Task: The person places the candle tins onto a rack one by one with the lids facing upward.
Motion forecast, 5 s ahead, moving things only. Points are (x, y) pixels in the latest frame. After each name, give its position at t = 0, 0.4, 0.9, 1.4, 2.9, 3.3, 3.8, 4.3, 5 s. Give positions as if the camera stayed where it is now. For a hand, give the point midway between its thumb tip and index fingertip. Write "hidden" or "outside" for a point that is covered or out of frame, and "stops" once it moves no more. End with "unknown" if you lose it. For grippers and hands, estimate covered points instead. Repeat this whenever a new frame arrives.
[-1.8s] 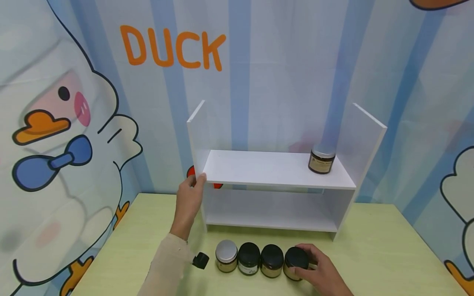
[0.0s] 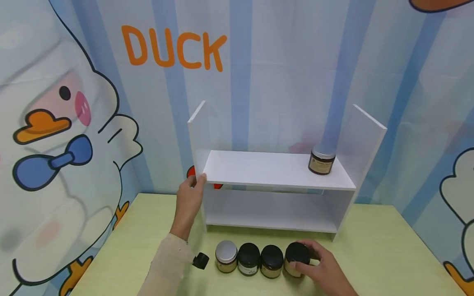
amber candle jar with black lid: (297, 260) (298, 255) (299, 251) (300, 244) (303, 222) (303, 215) (303, 208) (304, 199) (304, 191)
right hand: (288, 243) (289, 238) (290, 233) (291, 227) (295, 207) (295, 201) (295, 194) (295, 187) (296, 179)

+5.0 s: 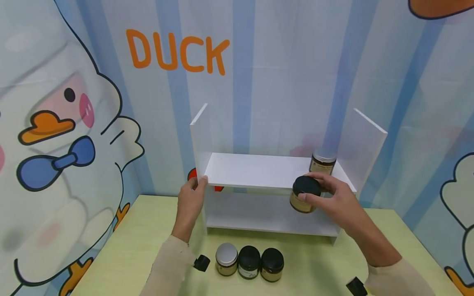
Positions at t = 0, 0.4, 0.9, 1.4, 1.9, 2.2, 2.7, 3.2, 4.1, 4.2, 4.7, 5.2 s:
amber candle jar with black lid: (305, 194) (305, 190) (302, 186) (300, 182) (298, 180) (298, 178) (296, 175) (295, 173) (293, 172) (293, 172) stops
right hand: (297, 181) (297, 177) (295, 174) (292, 171) (290, 169) (290, 166) (289, 163) (287, 163) (284, 162) (284, 162) stops

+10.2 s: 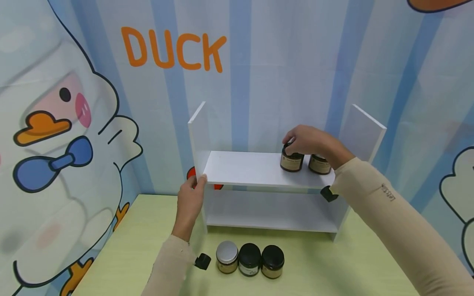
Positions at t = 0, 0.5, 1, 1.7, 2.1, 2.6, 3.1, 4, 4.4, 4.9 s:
right hand: (280, 147) (282, 144) (284, 146) (286, 165) (284, 177) (282, 196) (279, 210) (273, 229) (271, 234) (268, 240)

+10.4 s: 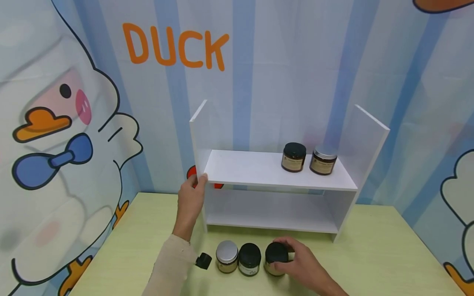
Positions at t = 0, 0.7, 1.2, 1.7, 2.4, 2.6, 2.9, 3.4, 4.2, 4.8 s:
amber candle jar with black lid: (276, 259) (277, 254) (277, 250) (277, 242) (279, 230) (280, 227) (281, 222) (283, 215) (286, 198) (288, 188)
right hand: (269, 244) (269, 240) (269, 236) (269, 227) (270, 216) (271, 214) (272, 210) (274, 203) (278, 188) (281, 176)

